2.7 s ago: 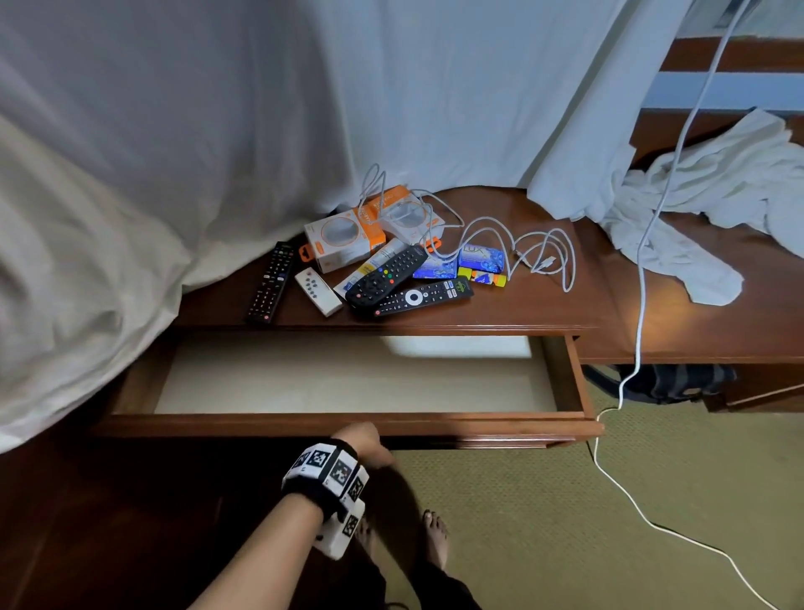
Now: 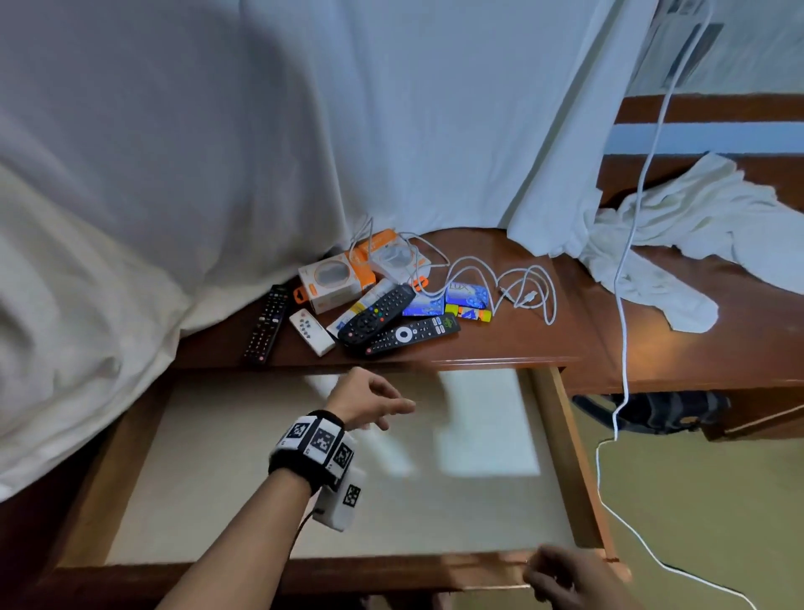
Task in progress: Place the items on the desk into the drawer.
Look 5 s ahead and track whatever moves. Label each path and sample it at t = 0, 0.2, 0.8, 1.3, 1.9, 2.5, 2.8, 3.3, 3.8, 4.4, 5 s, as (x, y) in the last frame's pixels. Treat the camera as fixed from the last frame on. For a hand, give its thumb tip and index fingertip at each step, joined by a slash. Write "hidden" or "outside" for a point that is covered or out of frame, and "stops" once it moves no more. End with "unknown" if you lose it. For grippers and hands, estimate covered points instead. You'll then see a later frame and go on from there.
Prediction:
orange and white charger box: (334, 279) (334, 279) (339, 272) (337, 276) (325, 256) (323, 265) (325, 258) (302, 218) (366, 225) (450, 440) (460, 489)
orange and white charger box: (393, 258) (393, 258) (387, 248) (386, 253) (382, 246) (383, 269) (386, 260) (390, 185) (472, 253) (532, 458) (531, 498)
left hand: (417, 408)/(401, 407) (382, 331)/(369, 334) (336, 287)/(324, 265) (316, 298)/(314, 274) (327, 270)/(313, 234) (334, 279)/(316, 239) (333, 273)/(317, 230) (306, 225)/(272, 177) (349, 208)/(320, 182) (454, 413)/(436, 394) (455, 467)/(455, 450)
right hand: (527, 586)/(532, 604) (478, 428)/(475, 436) (396, 272)/(398, 272) (370, 261)/(407, 258) (388, 232)/(399, 237) (387, 297)/(401, 261) (384, 282)/(398, 258) (385, 210)/(417, 189) (494, 276)/(504, 221) (550, 426)/(551, 429) (534, 468)/(528, 444)

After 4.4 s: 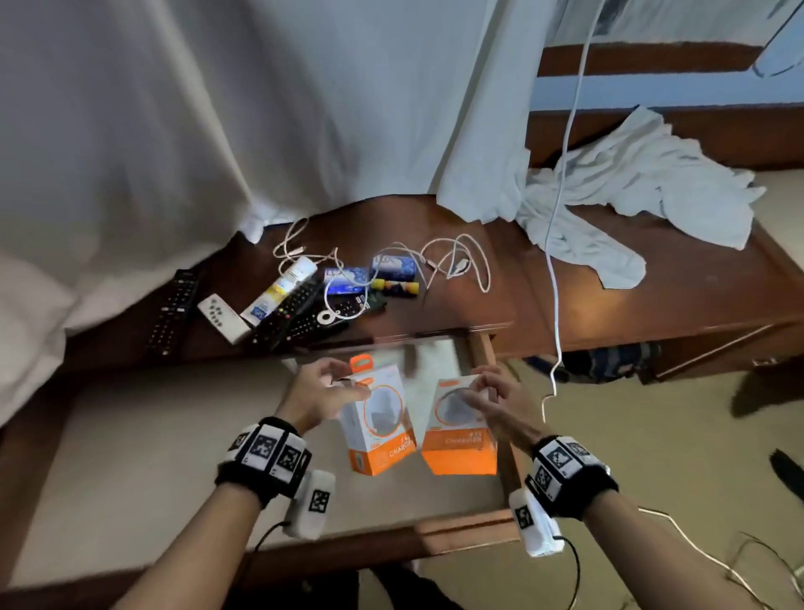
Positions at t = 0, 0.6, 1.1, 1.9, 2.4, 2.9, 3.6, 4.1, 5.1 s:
orange and white charger box: (377, 419) (392, 465) (396, 481) (421, 476) (426, 476) (432, 479) stops
orange and white charger box: (460, 428) (467, 462) (470, 470) (474, 471) (473, 468) (479, 455) stops
blue Lux soap bar: (393, 267) (393, 267) (393, 267) (393, 267) (393, 267) (393, 267) (390, 265) (391, 267) (400, 250)
left hand: (370, 394)/(355, 376) (382, 445)/(383, 427) (386, 451)/(383, 433) (413, 443)/(413, 436) (422, 445)/(414, 447) (342, 336)/(341, 337) (354, 301)/(358, 269) (348, 286)/(350, 281) (343, 278)/(350, 263)
right hand: (467, 398)/(471, 400) (463, 436)/(458, 414) (487, 455)/(464, 424) (482, 457)/(477, 434) (475, 450)/(467, 417) (393, 366)/(388, 353) (407, 264)/(398, 257) (404, 268)/(402, 251) (397, 259)/(397, 239)

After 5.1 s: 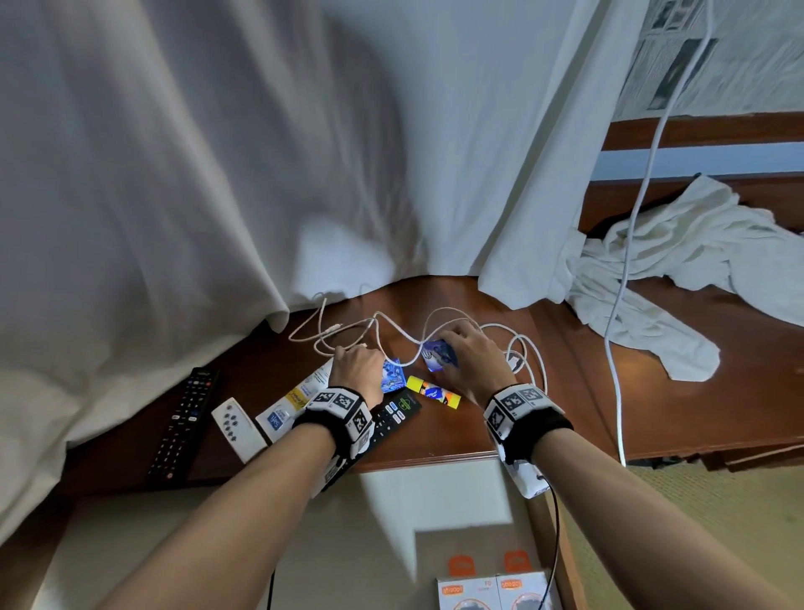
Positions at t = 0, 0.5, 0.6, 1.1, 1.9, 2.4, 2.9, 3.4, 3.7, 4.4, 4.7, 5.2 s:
blue Lux soap bar: (387, 375) (390, 352) (386, 352) (387, 583) outside outside outside stops
blue Lux soap bar: (440, 355) (469, 340) (478, 350) (471, 506) (434, 584) outside outside outside outside outside stops
white and yellow tube: (295, 402) (295, 402) (295, 402) (295, 402) (295, 402) (295, 402) (295, 402) (295, 402) (295, 402) (295, 402) (310, 391) (316, 388)
yellow glue stick: (433, 392) (433, 392) (433, 392) (433, 392) (433, 392) (433, 392) (433, 392) (433, 392) (433, 392) (433, 392) (433, 392) (432, 365)
left hand: (374, 384)/(382, 363) (395, 361)/(380, 345) (393, 367)/(383, 340) outside/(380, 577) outside outside outside outside outside (286, 444)/(287, 445) (289, 412)/(284, 400) (297, 414)/(289, 399)
right hand: (436, 367)/(436, 342) (477, 333)/(478, 318) (490, 343)/(488, 328) (487, 503)/(494, 483) (455, 590)/(441, 554) (414, 595)/(396, 575) (440, 609)/(424, 601) outside outside (364, 455)/(359, 447) (399, 407)/(399, 398) (437, 380)/(435, 367)

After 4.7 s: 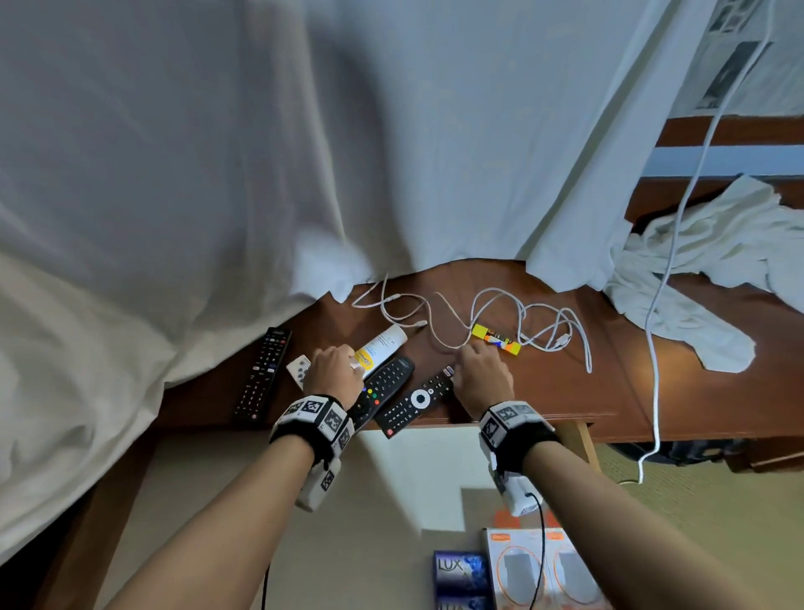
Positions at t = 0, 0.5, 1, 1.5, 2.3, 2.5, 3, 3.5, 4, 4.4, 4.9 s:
white and yellow tube: (376, 351) (379, 350) (373, 310) (385, 489) (392, 574) (394, 578) (403, 579) (406, 578) (408, 577) (408, 578) (403, 584)
yellow glue stick: (496, 340) (488, 333) (492, 343) (470, 464) (426, 586) (426, 603) stops
left hand: (359, 367)/(353, 357) (364, 370)/(356, 357) (359, 330)/(355, 301) (382, 478)/(376, 455) (394, 550)/(388, 543) (398, 556)/(394, 538) (405, 562)/(403, 531) (407, 556)/(404, 525) (407, 556)/(404, 522) (405, 553)/(400, 526) (375, 411)/(366, 404)
right hand: (458, 367)/(457, 361) (490, 348)/(487, 337) (491, 361)/(498, 338) (465, 478)/(468, 432) (423, 569)/(418, 546) (425, 581)/(423, 560) (436, 578)/(431, 568) (475, 576)/(445, 548) (475, 572)/(457, 556) (469, 568)/(458, 555) (413, 425)/(414, 443)

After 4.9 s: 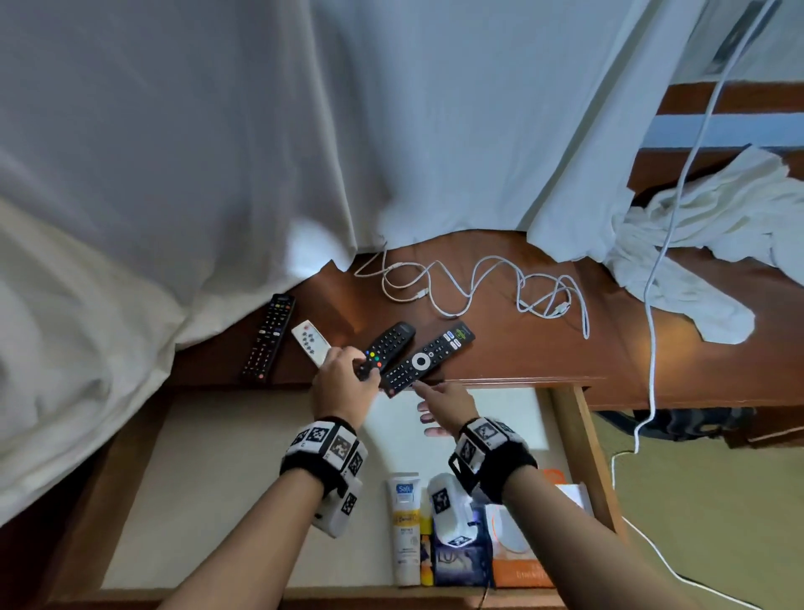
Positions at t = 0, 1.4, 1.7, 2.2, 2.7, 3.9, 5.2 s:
rounded black remote with coloured buttons: (381, 351) (343, 427) (334, 465) (336, 503) (340, 517) (314, 531) (314, 531)
slim black remote with silver ring: (426, 358) (462, 395) (394, 460) (367, 501) (373, 510) (332, 515) (332, 515)
small white remote: (313, 342) (313, 342) (313, 342) (313, 342) (313, 342) (315, 346) (309, 361)
long black rectangular remote: (268, 337) (268, 337) (268, 337) (268, 337) (268, 337) (268, 337) (349, 331)
left hand: (377, 369)/(368, 363) (339, 401)/(342, 390) (332, 437)/(335, 431) (336, 472)/(338, 468) (342, 489)/(341, 486) (332, 367)/(323, 371) (303, 380)/(296, 369)
right hand: (413, 385)/(414, 401) (511, 381)/(513, 375) (414, 408)/(409, 401) (368, 452)/(368, 449) (379, 487)/(374, 456) (393, 379)/(383, 387) (361, 356)/(374, 343)

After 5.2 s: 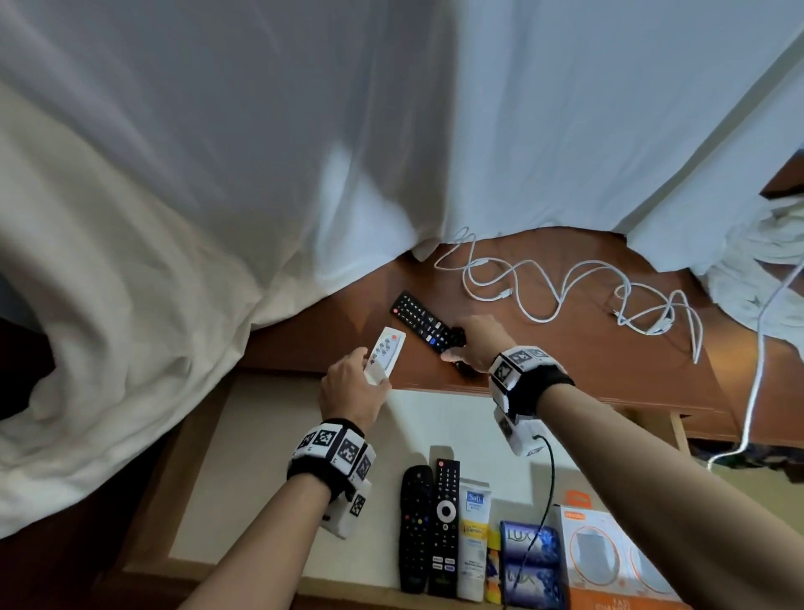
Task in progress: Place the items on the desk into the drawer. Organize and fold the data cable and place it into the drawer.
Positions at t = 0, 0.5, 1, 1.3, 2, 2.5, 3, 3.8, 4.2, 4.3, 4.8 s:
slim black remote with silver ring: (445, 524) (445, 524) (445, 524) (445, 524) (445, 524) (445, 524) (445, 524) (450, 530) (462, 509) stops
small white remote: (384, 355) (364, 450) (356, 508) (356, 512) (360, 521) (357, 533) (356, 546) hidden hidden hidden hidden
long black rectangular remote: (430, 327) (421, 446) (398, 482) (390, 508) (384, 522) (382, 524) (385, 521) (388, 530) (396, 566) (396, 566) hidden
white data cable: (563, 292) (563, 292) (563, 292) (563, 292) (563, 292) (563, 292) (563, 292) (563, 292) (563, 292) (563, 292) (575, 281)
left hand: (384, 376)/(375, 363) (376, 490)/(362, 401) (356, 523)/(358, 493) (355, 522)/(356, 500) (357, 524)/(357, 495) (353, 535)/(352, 499) (357, 517)/(352, 480) (385, 509)/(395, 467) (443, 436)/(438, 434) (478, 409)/(472, 407) (577, 297)/(582, 275)
right hand: (442, 356)/(456, 343) (411, 481)/(427, 435) (395, 494)/(399, 476) (390, 514)/(397, 489) (392, 519)/(391, 463) (388, 521)/(392, 464) (414, 495)/(414, 444) (452, 530)/(446, 463) (504, 470)/(499, 438) (535, 444)/(530, 422) (640, 292)/(638, 284)

